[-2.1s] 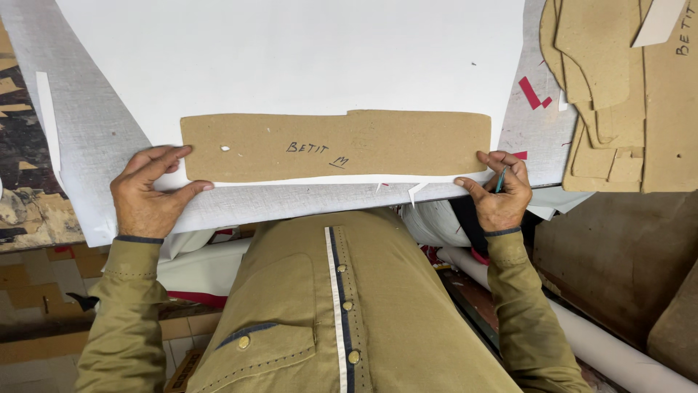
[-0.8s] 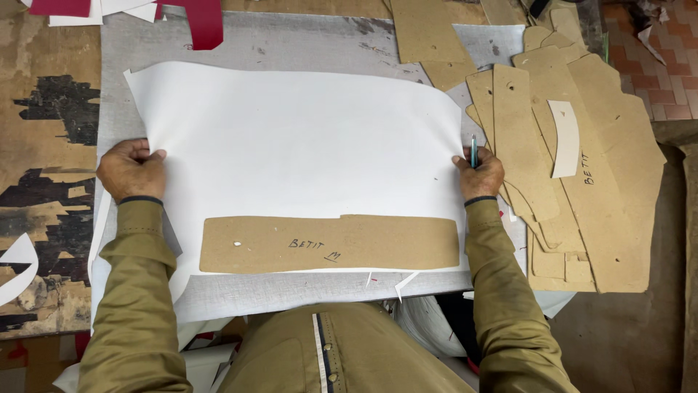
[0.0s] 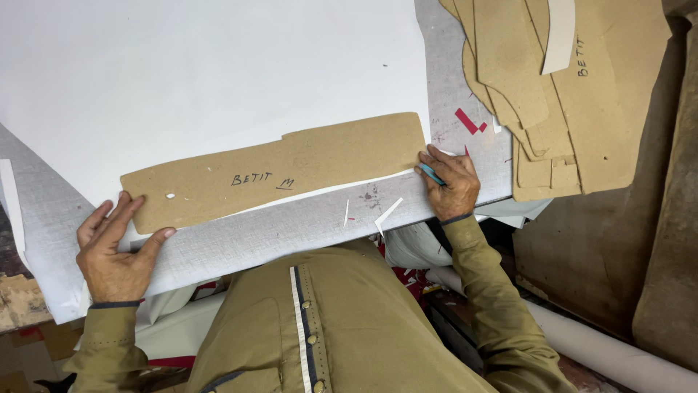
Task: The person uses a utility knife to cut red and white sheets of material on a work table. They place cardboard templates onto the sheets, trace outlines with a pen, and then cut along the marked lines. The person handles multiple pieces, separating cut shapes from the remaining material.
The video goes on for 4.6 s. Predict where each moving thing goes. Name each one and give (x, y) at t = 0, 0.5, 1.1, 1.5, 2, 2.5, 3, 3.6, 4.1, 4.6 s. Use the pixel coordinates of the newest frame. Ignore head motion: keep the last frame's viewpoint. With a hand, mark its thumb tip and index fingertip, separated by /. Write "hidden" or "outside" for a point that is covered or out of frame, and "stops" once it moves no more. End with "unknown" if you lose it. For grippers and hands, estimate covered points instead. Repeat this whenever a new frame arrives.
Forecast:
long cardboard template marked BETIT M: (275, 172) (278, 173) (281, 170) (281, 170) (281, 170) (288, 166) (288, 163) (265, 171) stops
teal utility knife: (432, 175) (431, 175) (462, 178) (427, 132) (450, 198) (428, 146) (431, 144) (424, 157) (420, 159) (415, 157)
left hand: (173, 236)/(141, 204) (169, 237)/(141, 200) (320, 186)/(325, 170) (392, 144)/(410, 129) (385, 148)/(398, 135) (189, 203)/(132, 187) (148, 201)/(111, 180) (128, 210)/(101, 202) (124, 208)/(109, 209) (113, 202)/(109, 206)
right hand: (417, 170)/(423, 155) (414, 172)/(423, 157) (456, 171)/(462, 150) (425, 137)/(427, 118) (448, 205)/(437, 190) (418, 140)/(416, 131) (424, 141)/(419, 129) (402, 161)/(409, 129) (389, 174)/(404, 128) (389, 173)/(402, 123)

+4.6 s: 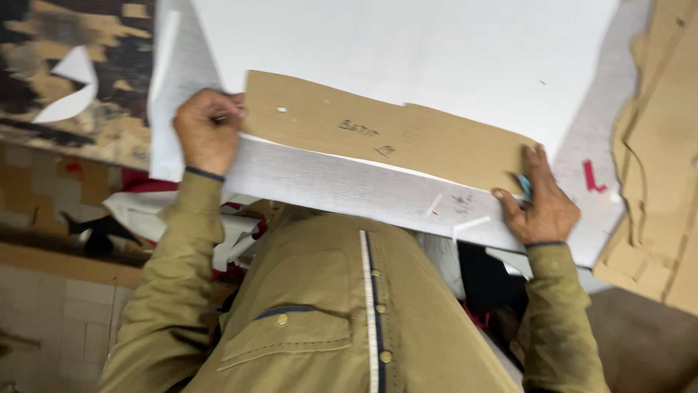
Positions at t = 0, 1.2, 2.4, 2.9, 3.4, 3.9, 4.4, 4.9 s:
teal utility knife: (526, 187) (246, 77) (291, 67) (393, 98) (496, 132) (628, 212) (287, 143) (336, 163)
left hand: (243, 96)/(242, 98) (307, 153)/(306, 133) (324, 155)/(316, 135) (321, 161)/(311, 138) (312, 164)/(302, 143) (307, 156)/(298, 141) (252, 101)/(303, 92) (279, 91)/(325, 99)
right hand: (490, 189)/(530, 148) (256, 111)/(227, 117) (268, 57)/(246, 45) (379, 96)/(361, 87) (479, 130)/(468, 121) (622, 191)/(608, 187) (282, 150)/(264, 134) (318, 165)/(301, 143)

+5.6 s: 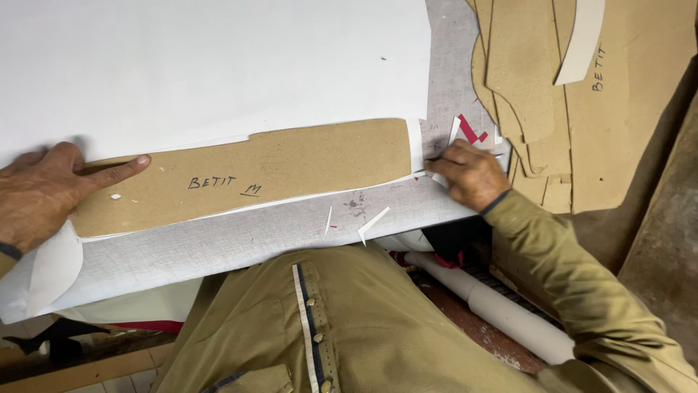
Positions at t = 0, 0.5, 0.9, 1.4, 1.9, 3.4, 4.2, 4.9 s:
long cardboard template marked BETIT M: (245, 175) (238, 177) (220, 193) (618, 67) (550, 104) stops
large white sheet: (218, 66) (218, 66) (218, 66) (218, 66) (218, 66) (168, 12) (185, 60) (185, 60)
teal utility knife: (458, 164) (359, 145) (368, 152) (625, 158) (398, 143) (440, 101) (347, 127) (392, 147)
long red strip with white back: hidden hidden hidden (265, 163) (263, 196) (232, 91) (246, 145) (309, 109)
left hand: (114, 197)/(138, 172) (101, 222)/(68, 123) (123, 232)/(66, 144) (137, 207)/(113, 154) (118, 258)/(138, 246) (62, 185)/(23, 173) (114, 223)/(98, 217) (207, 202)/(211, 189)
right hand: (451, 169)/(429, 163) (344, 177)/(338, 113) (359, 175)/(357, 144) (623, 153)/(629, 128) (378, 163)/(379, 135) (421, 102)/(451, 74) (322, 143)/(330, 112) (375, 102)/(390, 90)

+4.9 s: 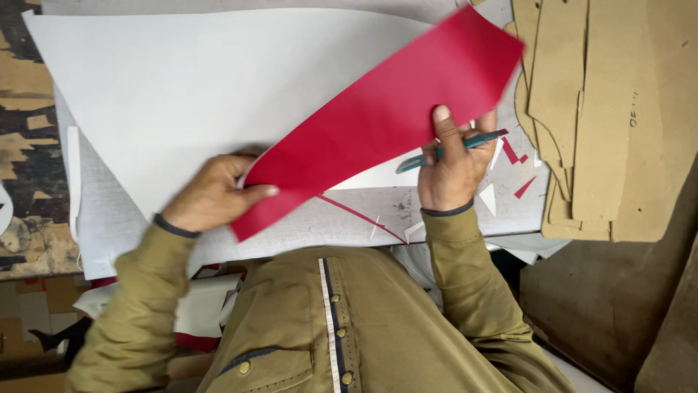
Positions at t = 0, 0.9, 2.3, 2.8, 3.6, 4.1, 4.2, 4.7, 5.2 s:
teal utility knife: (452, 150) (490, 169) (482, 159) (484, 159) (449, 163) (393, 139) (391, 136) (223, 131) (206, 126)
long red strip with white back: (376, 120) (318, 158) (314, 149) stops
left hand: (282, 189)/(285, 180) (194, 179)/(185, 168) (178, 155)/(172, 149) (173, 159)/(171, 150) (261, 178)/(249, 156) (308, 185)/(299, 160) (298, 185)/(290, 163) (240, 182)/(192, 146) (253, 185)/(190, 145)
right hand: (441, 111)/(455, 103) (466, 170)/(472, 166) (465, 157)/(472, 152) (465, 160)/(473, 154) (428, 153)/(435, 154) (357, 143)/(388, 141) (366, 147)/(395, 142) (215, 138)/(186, 125) (184, 132)/(166, 118)

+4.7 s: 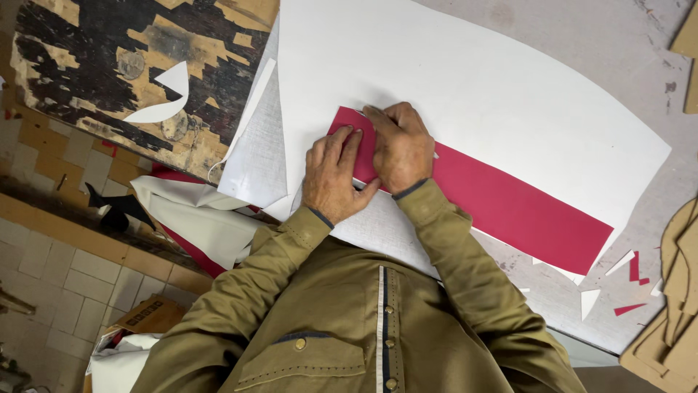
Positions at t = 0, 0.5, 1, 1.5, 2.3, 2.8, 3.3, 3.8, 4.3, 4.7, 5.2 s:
teal utility knife: (398, 133) (390, 123) (476, 164) (521, 185) (653, 250) (619, 250) (599, 273) (572, 281) (587, 289) (601, 300) (637, 327)
left hand: (378, 182)/(358, 130) (387, 189)/(358, 129) (393, 188)/(358, 130) (466, 234)/(479, 223) (492, 231)/(517, 219) (559, 245)/(601, 238) (550, 241)/(598, 237) (540, 242)/(580, 248) (528, 242)/(577, 252) (539, 236)/(582, 251) (544, 239)/(589, 240)
right hand: (385, 134)/(370, 113) (367, 119)/(360, 101) (466, 162)/(451, 144) (508, 183)/(497, 166) (635, 240)/(628, 233) (611, 252)/(629, 241) (594, 271)/(606, 258) (574, 290)/(565, 276) (585, 289)/(569, 272) (623, 314)/(600, 292) (660, 341)/(640, 323)

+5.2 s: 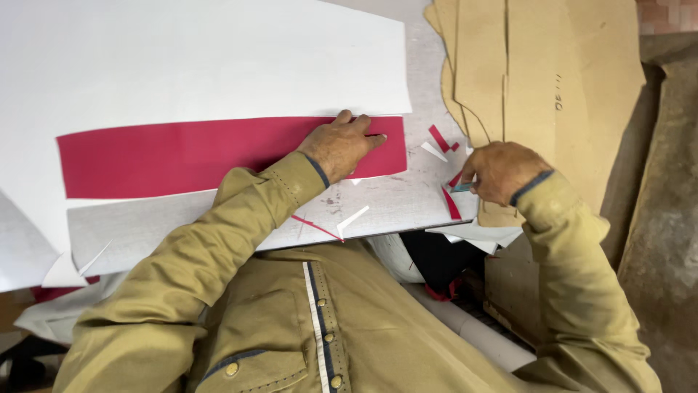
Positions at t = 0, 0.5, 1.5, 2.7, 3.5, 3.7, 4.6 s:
teal utility knife: (467, 187) (254, 244) (107, 198) (255, 200) (341, 188) (449, 199) (362, 149)
long red strip with white back: (232, 154) (232, 154) (232, 154) (232, 154) (232, 154) (232, 154) (163, 170)
left hand: (348, 158)/(383, 137) (83, 139)/(121, 135) (138, 144)/(165, 144) (113, 184)/(135, 178) (185, 207)/(192, 182) (182, 206)/(186, 177) (149, 203)/(109, 137)
right hand: (484, 188)/(468, 182) (241, 237)/(234, 222) (100, 181)/(113, 158) (239, 203)/(228, 201) (335, 189)/(320, 185) (422, 190)/(418, 183) (307, 158)/(331, 133)

